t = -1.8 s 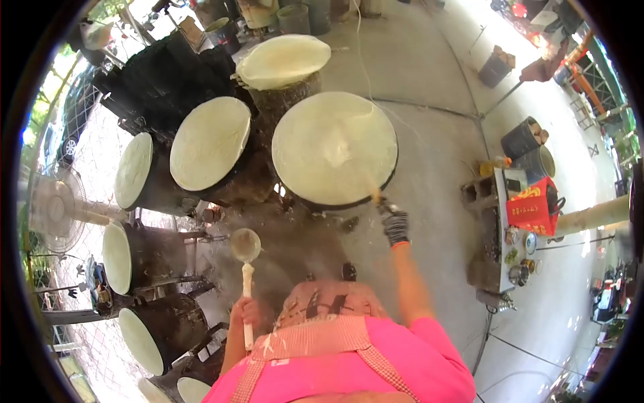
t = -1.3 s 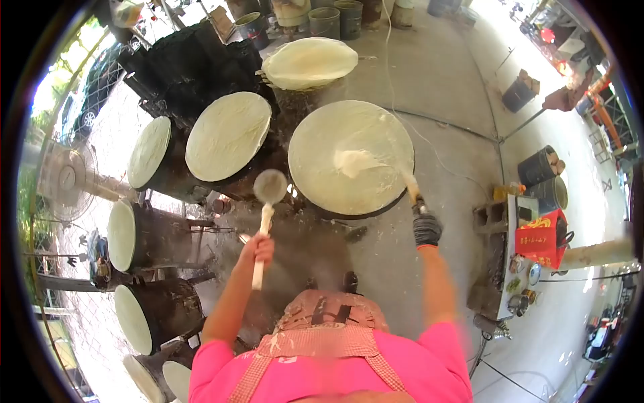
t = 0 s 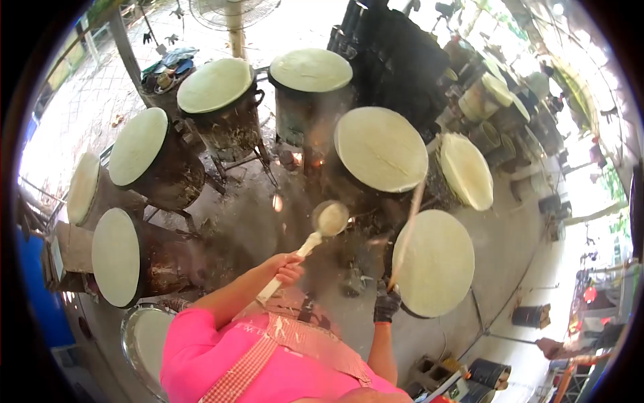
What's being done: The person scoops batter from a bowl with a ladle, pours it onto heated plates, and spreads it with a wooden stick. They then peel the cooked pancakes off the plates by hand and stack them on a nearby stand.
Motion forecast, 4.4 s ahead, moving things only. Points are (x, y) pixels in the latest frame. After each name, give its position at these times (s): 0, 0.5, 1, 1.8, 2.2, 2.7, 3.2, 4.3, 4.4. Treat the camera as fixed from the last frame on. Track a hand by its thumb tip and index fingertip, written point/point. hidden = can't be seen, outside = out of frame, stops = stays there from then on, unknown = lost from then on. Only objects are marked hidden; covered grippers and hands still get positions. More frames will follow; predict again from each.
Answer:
ladle with pale handle: (311, 243) (240, 192) (245, 156) (300, 150) (299, 145) (215, 229) (194, 373) outside (126, 400)
flat wooden spreading stick: (408, 230) (318, 116) (398, 61) (520, 195) (509, 188) (292, 95) (168, 336) (134, 353) (146, 337)
thin round pancake: (381, 149) (381, 149) (403, 131) (473, 162) (467, 167) stops
left hand: (301, 257)/(306, 255) (231, 203)/(224, 206) (234, 167)/(227, 167) (288, 159)/(299, 157) (290, 156)/(297, 153) (221, 241)/(226, 235) (202, 373)/(202, 372) outside outside
right hand: (380, 283)/(388, 280) (336, 153)/(344, 154) (415, 106)/(420, 111) (494, 195)/(491, 199) (487, 198)/(485, 204) (325, 126)/(328, 129) (161, 316)/(161, 307) (151, 335)/(149, 332) (162, 317)/(161, 313)

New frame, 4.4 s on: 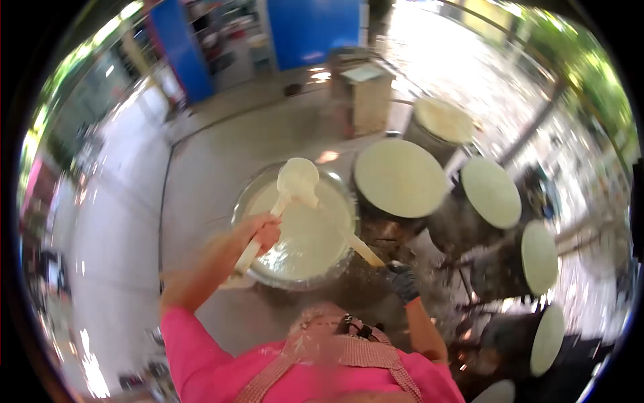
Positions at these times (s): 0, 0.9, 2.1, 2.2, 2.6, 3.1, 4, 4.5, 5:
ladle with pale handle: (283, 201) outside (519, 374) (518, 372) (511, 371) (515, 373) (511, 347) (508, 339) (509, 323)
flat wooden spreading stick: (352, 240) outside outside outside outside outside outside outside outside
left hand: (278, 219)/(272, 221) outside/(517, 402) (509, 364)/(519, 367) (510, 361)/(519, 365) (504, 359)/(514, 364) (504, 368)/(514, 366) (495, 352)/(506, 343) (492, 347)/(502, 336) (496, 319)/(504, 316)
right hand: (380, 272)/(381, 268) outside outside outside outside outside outside outside outside

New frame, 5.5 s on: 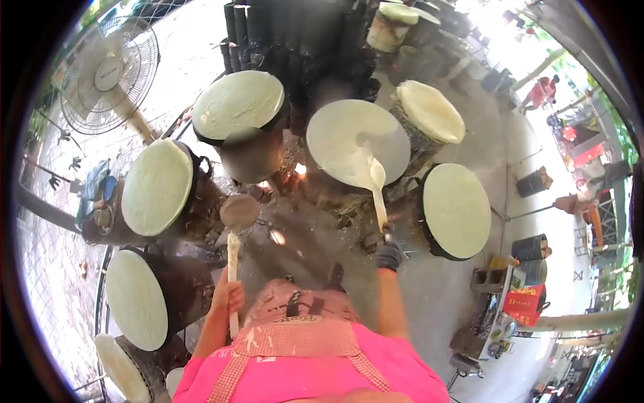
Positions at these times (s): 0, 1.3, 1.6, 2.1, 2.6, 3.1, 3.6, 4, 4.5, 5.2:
ladle with pale handle: (233, 242) (302, 229) (305, 231) (275, 226) (276, 213) (336, 145) (302, 184) (269, 190) (209, 234) (234, 330)
flat wooden spreading stick: (376, 191) (378, 179) (403, 124) (390, 170) (390, 154) (397, 167) (342, 167) (306, 173) (221, 171) (171, 249)
left hand: (238, 284)/(231, 261) (298, 257)/(296, 249) (306, 262)/(302, 251) (277, 253)/(271, 261) (270, 233)/(265, 242) (345, 162)/(339, 159) (298, 197)/(303, 194) (273, 203)/(275, 199) (215, 244)/(215, 245) (250, 332)/(243, 325)
right hand: (378, 233)/(382, 234) (385, 218)/(388, 215) (411, 147)/(412, 154) (384, 201)/(383, 199) (405, 174)/(406, 176) (405, 203)/(405, 205) (369, 212)/(376, 203) (351, 209)/(356, 201) (269, 181)/(264, 166) (177, 196)/(175, 194)

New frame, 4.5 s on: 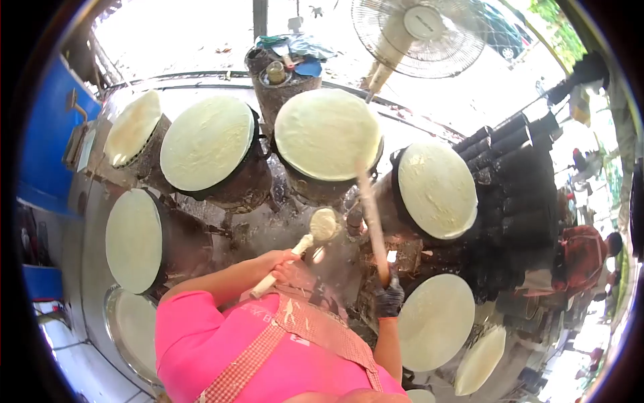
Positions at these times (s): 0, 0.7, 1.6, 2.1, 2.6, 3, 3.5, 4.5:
ladle with pale handle: (305, 244) (219, 295) (157, 332) (141, 312) (133, 347) (170, 365) (104, 402) (135, 329)
flat wooden spreading stick: (372, 222) (273, 183) (74, 81) (150, 78) (99, 172) (138, 342) (109, 343) (188, 305)
thin round pancake: (327, 134) (324, 132) (112, 120) (136, 130) stops
left hand: (298, 255)/(296, 254) (225, 313)/(228, 305) (164, 340)/(165, 340) (151, 323)/(148, 319) (144, 354)/(141, 346) (172, 362)/(174, 364) outside (140, 339)/(142, 339)
right hand: (377, 280)/(391, 269) (331, 174)/(331, 171) (85, 90)/(89, 87) (153, 110)/(155, 114) (121, 170)/(121, 167) (125, 323)/(124, 314) (117, 338)/(114, 330) (232, 314)/(235, 310)

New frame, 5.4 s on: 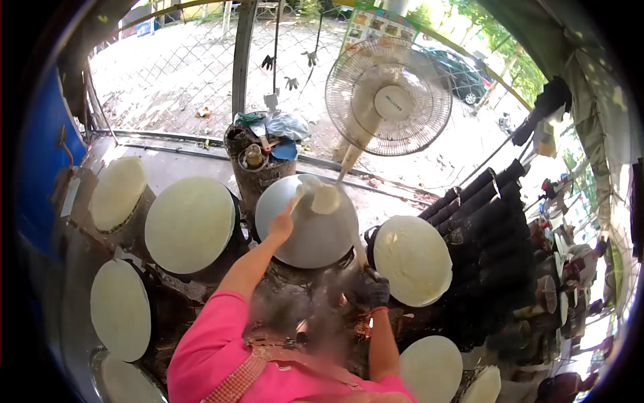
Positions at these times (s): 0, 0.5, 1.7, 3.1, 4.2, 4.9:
ladle with pale handle: (297, 196) (264, 210) (248, 245) (221, 306) (189, 333) (204, 341)
flat wooden spreading stick: (358, 247) (320, 208) (326, 199) (306, 231) (302, 275) (292, 270)
left hand: (286, 219)/(292, 200) (252, 238)/(254, 216) (244, 276)/(240, 253) (236, 338)/(221, 321) (195, 369)/(188, 347) (202, 370)/(204, 368)
right hand: (364, 273)/(364, 268) (330, 233)/(334, 238) (346, 229)/(344, 223) (345, 229)/(344, 232) (309, 308)/(313, 303) (307, 299)/(308, 297)

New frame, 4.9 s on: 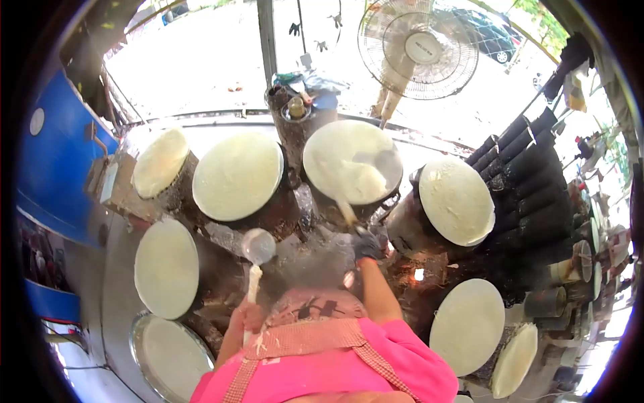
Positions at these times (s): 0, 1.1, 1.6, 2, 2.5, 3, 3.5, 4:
ladle with pale handle: (255, 274) (295, 248) (273, 244) (277, 228) (324, 174) (310, 217) (366, 258) (389, 258)
flat wooden spreading stick: (342, 204) (401, 146) (357, 184) (367, 164) (378, 191) (351, 196) (478, 262) (437, 257)
left hand: (250, 305)/(253, 303) (295, 279)/(297, 268) (266, 271)/(276, 260) (269, 248)/(277, 241) (335, 187)/(328, 187) (307, 227)/(310, 228) (355, 267)/(366, 267) (379, 268)/(387, 269)
right hand: (358, 231)/(358, 230) (405, 177)/(402, 178) (376, 218)/(373, 220) (396, 193)/(397, 191) (388, 226)/(389, 226) (373, 256)/(379, 248) (464, 304)/(465, 307) (451, 297)/(458, 292)

